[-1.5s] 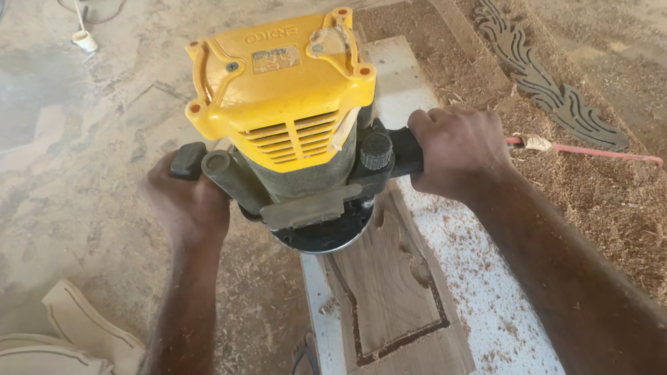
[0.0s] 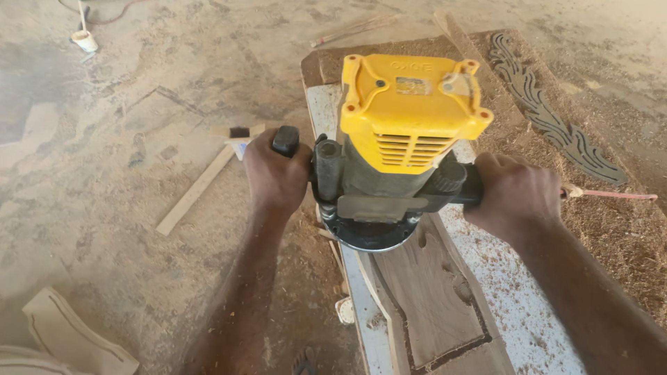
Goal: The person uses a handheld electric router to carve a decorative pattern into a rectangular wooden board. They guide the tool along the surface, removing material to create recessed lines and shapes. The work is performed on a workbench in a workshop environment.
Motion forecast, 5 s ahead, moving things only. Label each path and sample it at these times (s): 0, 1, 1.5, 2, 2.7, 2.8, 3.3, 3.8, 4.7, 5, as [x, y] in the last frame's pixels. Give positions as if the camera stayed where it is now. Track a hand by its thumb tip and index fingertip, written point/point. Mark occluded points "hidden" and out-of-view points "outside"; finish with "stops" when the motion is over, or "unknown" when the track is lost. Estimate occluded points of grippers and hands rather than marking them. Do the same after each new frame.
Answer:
yellow and black electric router: [391, 158] [405, 175] [392, 163] [398, 148] [398, 165] [397, 166] [398, 144] [413, 160] [392, 150] [409, 175]
left hand: [300, 147]/[296, 153] [300, 178]/[299, 189] [292, 156]/[284, 169] [292, 140]/[288, 152] [288, 166]/[285, 176] [288, 171]/[286, 180] [295, 135]/[290, 141] [294, 149]/[288, 159] [269, 144]/[264, 152] [276, 160]/[273, 168]
right hand: [473, 193]/[480, 182] [481, 190]/[486, 179] [480, 183]/[488, 174] [488, 178]/[495, 167] [489, 186]/[493, 173] [489, 186]/[493, 173] [496, 194]/[505, 174] [500, 220]/[516, 204] [485, 212]/[501, 199] [496, 234]/[515, 216]

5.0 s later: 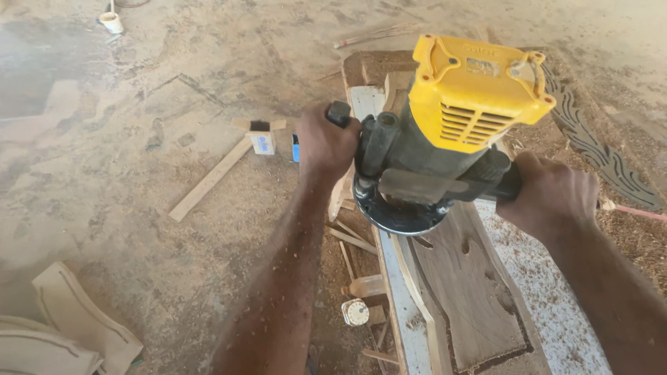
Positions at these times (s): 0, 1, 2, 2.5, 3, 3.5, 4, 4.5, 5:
yellow and black electric router: [443, 141] [472, 131] [472, 166] [491, 160] [479, 131] [474, 158] [462, 101] [449, 122] [467, 128]
left hand: [349, 119]/[345, 126] [379, 111]/[377, 117] [382, 138]/[371, 132] [392, 138]/[386, 140] [385, 115]/[382, 120] [377, 141]/[376, 143] [374, 86]/[369, 87] [364, 105]/[356, 104] [375, 109]/[368, 109]
right hand: [503, 194]/[518, 181] [531, 182]/[548, 177] [542, 217]/[555, 203] [556, 212]/[577, 197] [546, 187]/[559, 170] [547, 210]/[557, 198] [524, 155]/[534, 140] [514, 165]/[525, 150] [528, 179]/[537, 160]

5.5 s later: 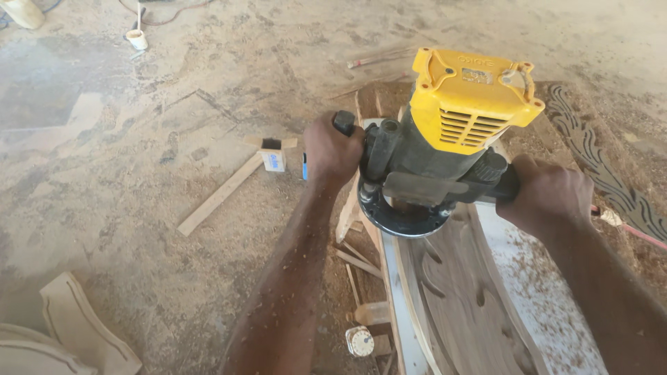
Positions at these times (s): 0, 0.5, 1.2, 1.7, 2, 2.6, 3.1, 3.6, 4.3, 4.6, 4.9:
yellow and black electric router: [443, 146] [433, 146] [438, 275] [460, 303] [457, 293] [484, 293] [496, 305] [491, 289] [431, 271] [399, 296] [377, 303]
left hand: [355, 128]/[350, 132] [350, 132]/[345, 135] [337, 255]/[331, 253] [350, 281]/[344, 280] [346, 269]/[345, 268] [365, 264]/[359, 263] [366, 286]/[358, 287] [377, 292]/[370, 302] [368, 272]/[359, 284] [364, 298]/[339, 297] [336, 307]/[318, 301]
right hand: [504, 198]/[516, 178] [492, 196]/[500, 185] [515, 324]/[526, 298] [545, 349]/[555, 326] [542, 341]/[556, 326] [566, 335]/[579, 326] [582, 313]/[573, 302] [569, 296]/[572, 285] [537, 299]/[538, 277] [514, 314]/[518, 296] [493, 326]/[502, 305]

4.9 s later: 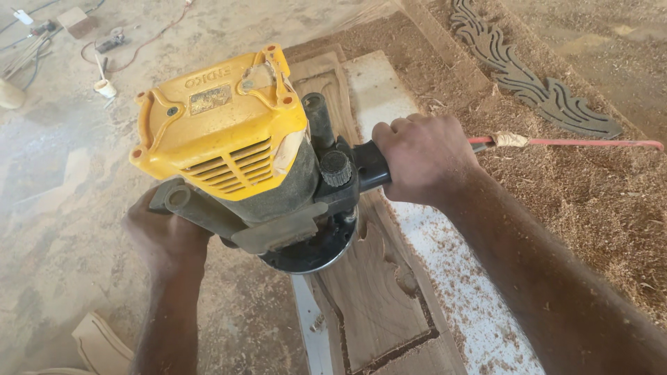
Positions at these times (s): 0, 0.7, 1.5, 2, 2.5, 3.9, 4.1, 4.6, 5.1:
yellow and black electric router: [250, 172] [263, 208] [300, 237] [344, 236] [359, 234] [344, 213] [340, 202] [341, 179] [344, 158]
left hand: [199, 179]/[198, 189] [205, 221]/[203, 226] [214, 246]/[217, 249] [237, 253]/[234, 260] [245, 268]/[245, 278] [243, 244]/[244, 253] [240, 231]/[241, 238] [247, 201]/[247, 215] [251, 173]/[249, 184]
right hand: [397, 177]/[399, 152] [410, 209]/[408, 187] [425, 247]/[422, 225] [451, 248]/[455, 228] [459, 220]/[460, 207] [452, 224]/[453, 201] [446, 221]/[447, 195] [439, 200]/[447, 181] [438, 183]/[443, 166]

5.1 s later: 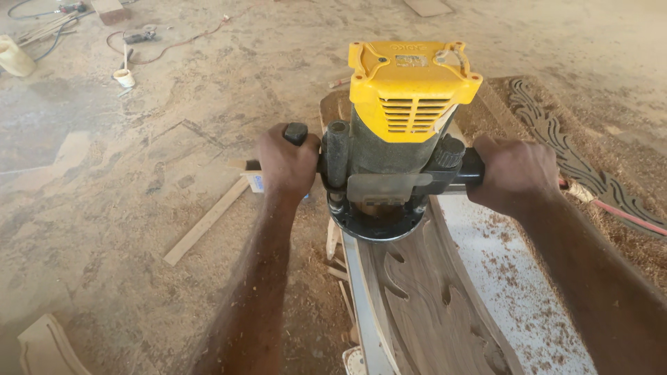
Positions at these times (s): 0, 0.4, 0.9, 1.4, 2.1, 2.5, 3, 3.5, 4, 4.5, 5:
yellow and black electric router: [398, 141] [402, 129] [391, 125] [391, 179] [434, 244] [458, 260] [490, 259] [479, 276] [473, 282] [475, 269] [510, 268]
left hand: [312, 138]/[306, 148] [317, 127]/[316, 135] [307, 127]/[305, 136] [303, 166]/[294, 173] [309, 231]/[304, 235] [328, 237]/[322, 240] [358, 229]/[350, 226] [331, 262]/[327, 274] [321, 289]/[320, 306] [327, 257]/[323, 265] [353, 248]/[347, 248]
right hand: [475, 181]/[483, 166] [476, 170]/[480, 154] [467, 164]/[472, 152] [480, 218]/[488, 196] [521, 267]/[523, 247] [553, 300]/[563, 277] [581, 330]/[608, 319] [562, 308]/[586, 297] [560, 301]/[571, 283] [563, 295]/[589, 302] [596, 327]/[637, 342]

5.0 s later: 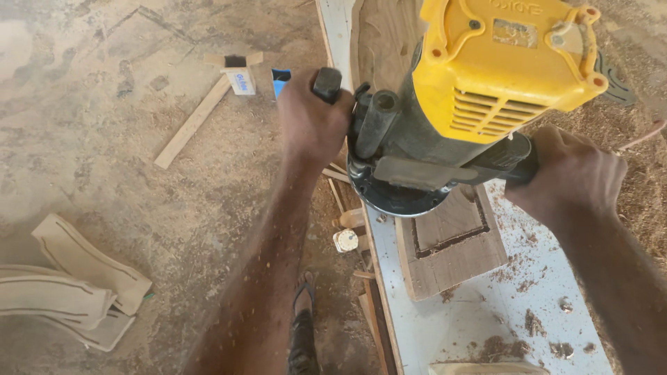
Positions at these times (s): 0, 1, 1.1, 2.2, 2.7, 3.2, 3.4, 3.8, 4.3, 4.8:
yellow and black electric router: [459, 109] [431, 145] [428, 148] [420, 147] [413, 147] [403, 101] [393, 69] [384, 68] [378, 60] [361, 13]
left hand: [339, 95]/[334, 97] [320, 159]/[320, 171] [319, 163]/[317, 177] [318, 156]/[315, 168] [315, 155]/[312, 164] [308, 113]/[311, 123] [309, 80]/[310, 86] [308, 74]/[315, 86] [309, 61]/[315, 74] [300, 14]/[302, 29]
right hand: [514, 157]/[538, 162] [504, 152]/[509, 153] [502, 149]/[504, 150] [501, 166]/[509, 148] [499, 167]/[504, 146] [510, 145]/[509, 134] [505, 98]/[500, 92] [471, 244]/[481, 244] [395, 219]/[418, 235] [442, 160]/[468, 176]

